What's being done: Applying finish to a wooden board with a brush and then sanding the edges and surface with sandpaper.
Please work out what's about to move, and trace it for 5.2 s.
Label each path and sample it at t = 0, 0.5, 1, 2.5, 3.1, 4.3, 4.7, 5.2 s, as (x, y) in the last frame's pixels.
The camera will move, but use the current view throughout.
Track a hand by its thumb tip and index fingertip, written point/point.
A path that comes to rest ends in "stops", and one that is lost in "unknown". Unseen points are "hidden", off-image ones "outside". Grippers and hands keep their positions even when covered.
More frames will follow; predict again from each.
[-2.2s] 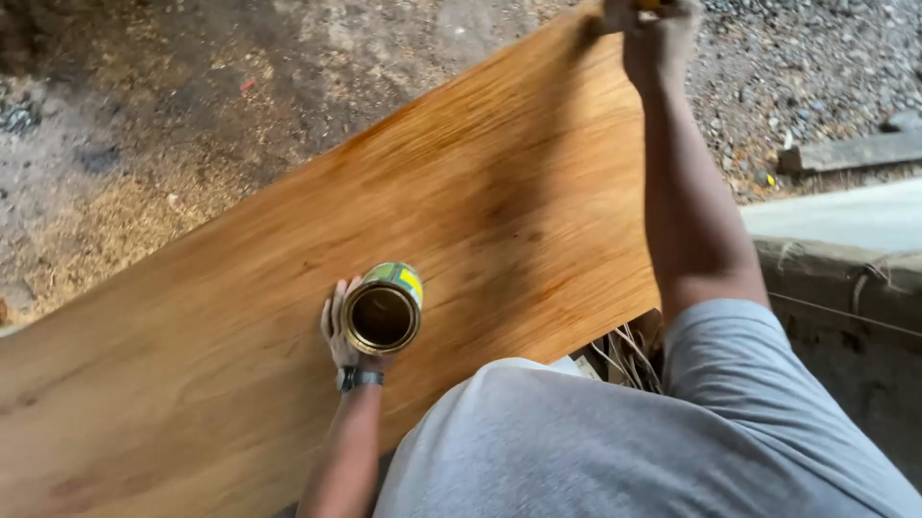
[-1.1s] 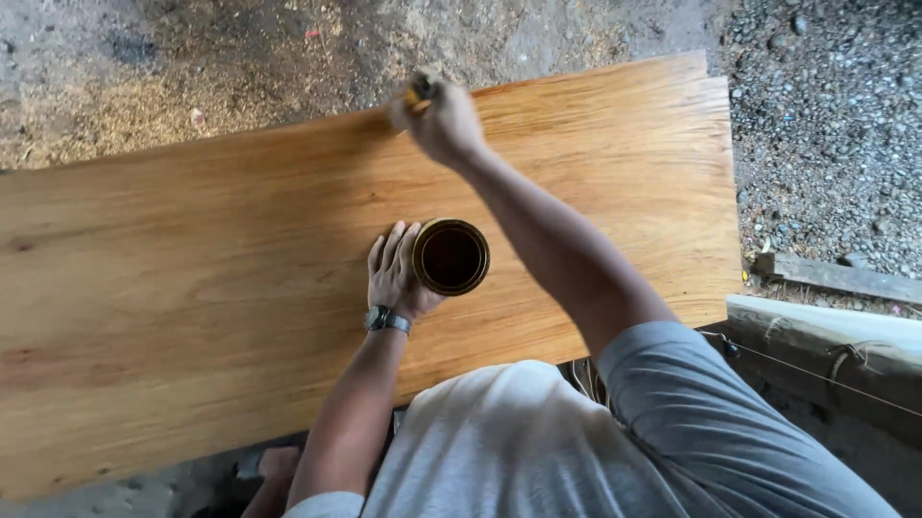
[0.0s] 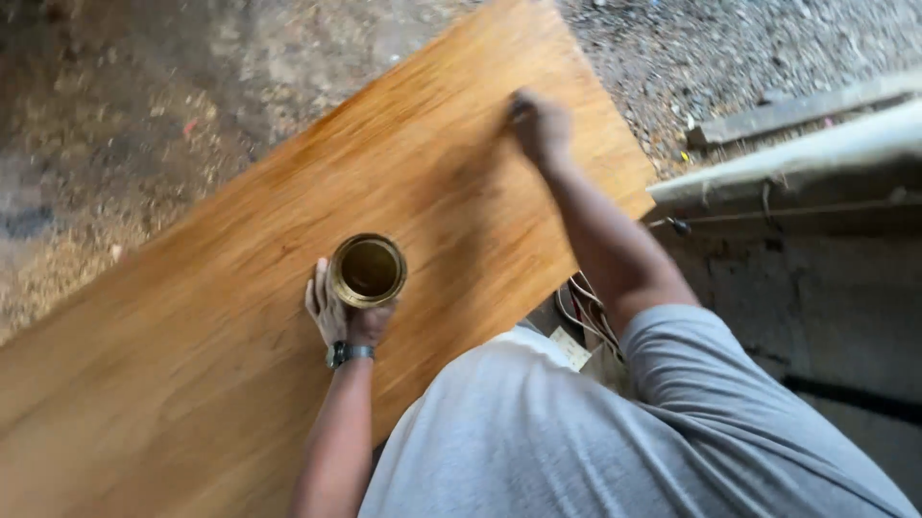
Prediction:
open finish can with yellow label: (367, 270) (367, 270) (368, 272) (371, 347) (381, 367) (419, 356) (437, 350) (433, 376)
paintbrush with yellow handle: (516, 111) (624, 138) (575, 213) (569, 216) (671, 203) (544, 224) (719, 172) (677, 267)
left hand: (402, 293)/(340, 260) (406, 295)/(326, 266) (409, 286)/(345, 251) (409, 361)/(350, 341) (422, 368)/(365, 351) (458, 345)/(402, 355) (471, 331)/(451, 339) (469, 390)/(399, 364)
right hand: (520, 114)/(511, 109) (623, 138)/(617, 131) (569, 212)/(570, 208) (566, 214)/(568, 211) (670, 208)/(665, 204) (541, 227)/(543, 218) (706, 165)/(705, 164) (674, 260)/(699, 267)

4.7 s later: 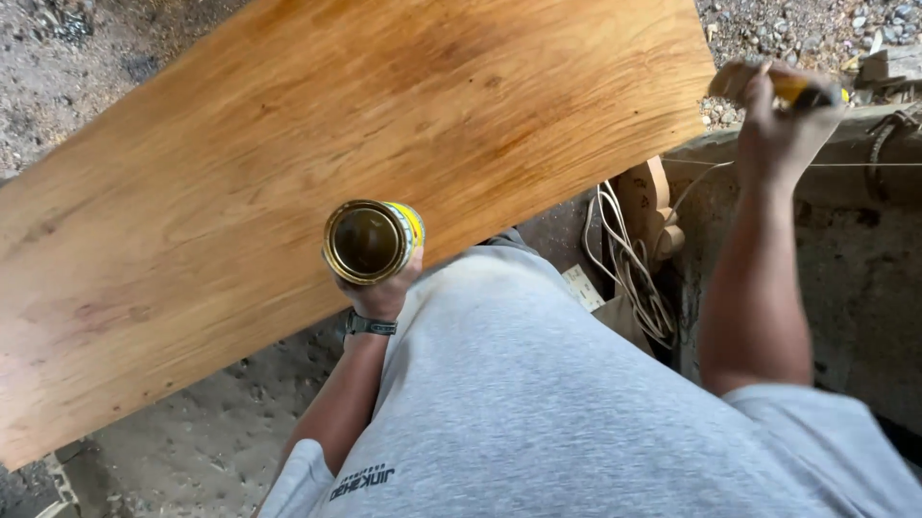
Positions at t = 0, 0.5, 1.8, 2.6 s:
open finish can with yellow label: (372, 240) (358, 263) (448, 325) (563, 251)
paintbrush with yellow handle: (774, 88) (673, 210) (614, 314) (575, 257)
left hand: (414, 231)/(389, 233) (396, 287)/(323, 242) (452, 356)/(444, 289) (562, 268)/(557, 244)
right hand: (760, 75)/(754, 72) (668, 199)/(703, 216) (626, 370)/(606, 347) (566, 285)/(568, 283)

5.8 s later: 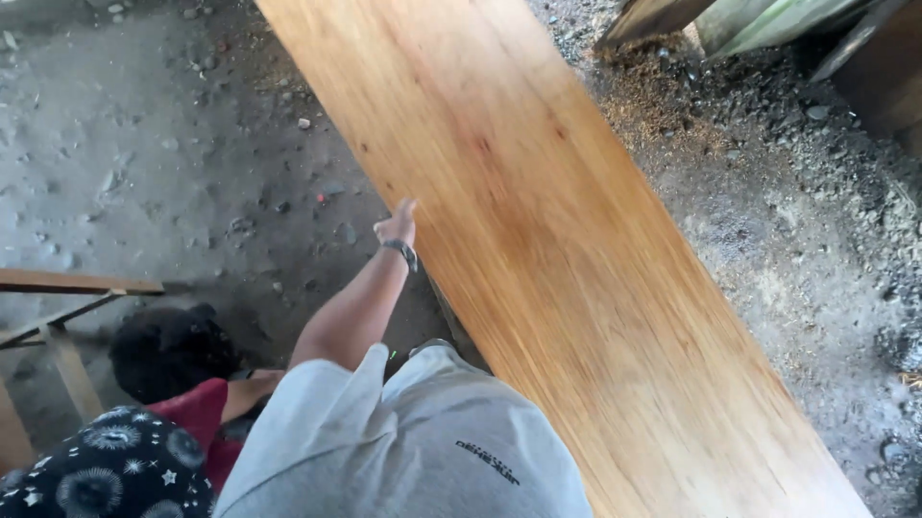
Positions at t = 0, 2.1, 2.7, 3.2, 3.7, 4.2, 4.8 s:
left hand: (414, 202)/(391, 226) (349, 306)/(331, 316) (270, 237)/(259, 243) outside outside outside outside

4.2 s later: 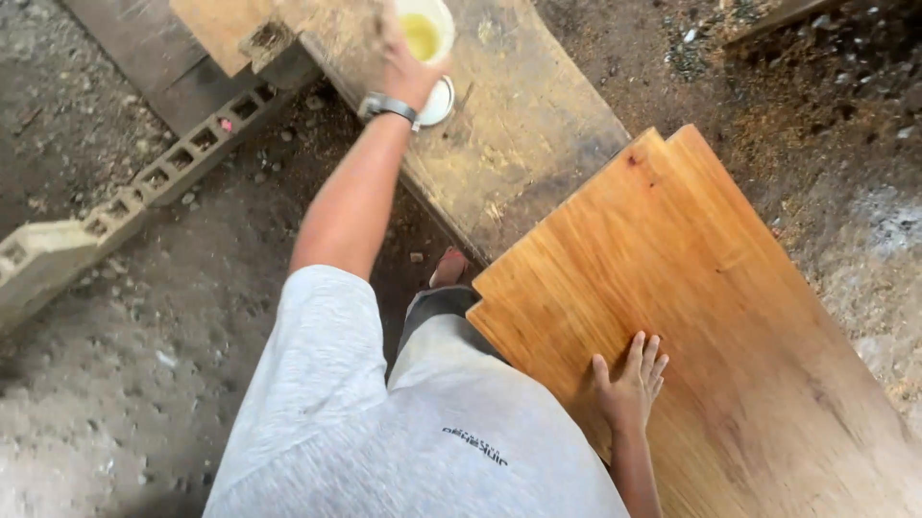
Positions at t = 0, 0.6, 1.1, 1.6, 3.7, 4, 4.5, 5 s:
long wooden board with notched corners: (771, 453) (771, 453) (771, 453) (771, 453) (771, 453) (771, 453) (771, 453) (741, 407)
white plastic cup of yellowish liquid: (421, 30) outside outside hidden hidden hidden hidden hidden
small grey piece of sandpaper: hidden hidden hidden hidden outside outside outside (565, 437)
left hand: (449, 59)/outside (445, 128)/(365, 73) (511, 179)/(476, 132) (645, 447)/(670, 399) outside outside outside unknown
right hand: (598, 358)/(643, 335) (590, 352)/(640, 328) (603, 418)/(597, 432) outside outside outside outside (673, 389)/(711, 363)

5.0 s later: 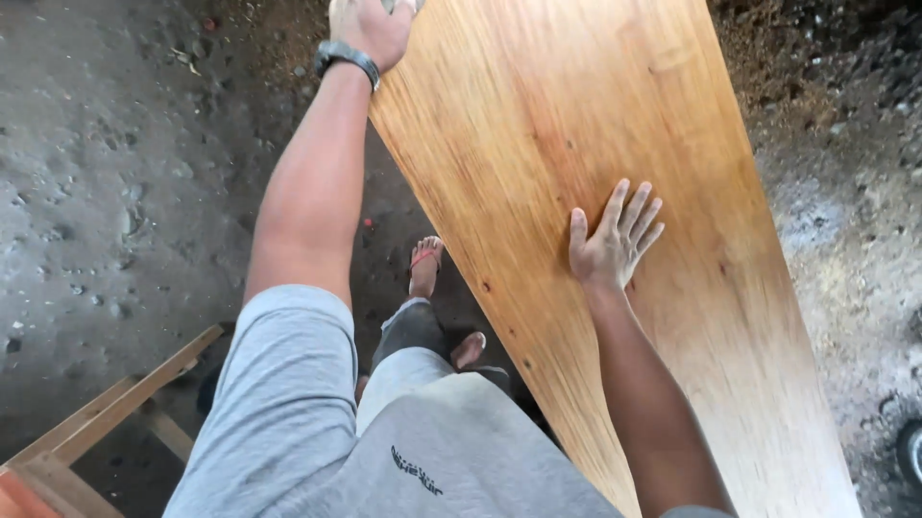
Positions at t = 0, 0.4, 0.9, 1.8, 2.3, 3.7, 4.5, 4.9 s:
long wooden board with notched corners: (648, 295) (628, 328) (608, 334) (547, 279) stops
small grey piece of sandpaper: (431, 234) (300, 94) (246, 125) (346, 62) (306, 107) (330, 35) (342, 26) (337, 0)
right hand: (577, 213)/(626, 185) (524, 270)/(567, 231) (480, 231)/(520, 198) (411, 130)/(461, 87) (398, 133)/(449, 92) (390, 136)/(439, 98) (386, 138)/(438, 98) (391, 145)/(439, 100)

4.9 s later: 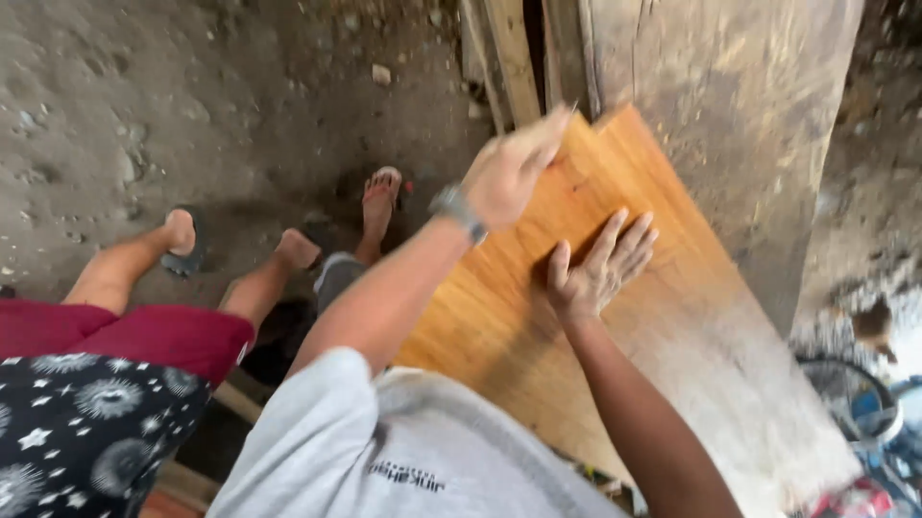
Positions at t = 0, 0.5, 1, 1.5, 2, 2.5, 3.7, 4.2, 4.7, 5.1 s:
small grey piece of sandpaper: (568, 112) (586, 96) (544, 134) (504, 170) (468, 202) hidden (426, 243) (371, 300) (371, 301) (359, 302)
left hand: (556, 146)/(565, 113) (564, 127)/(577, 96) (542, 149)/(559, 123) (543, 153)/(560, 120) (468, 223)/(482, 195) (469, 213)/(486, 189) (408, 274)/(423, 247) (361, 322)/(374, 295) (361, 330)/(372, 300) (352, 332)/(366, 305)

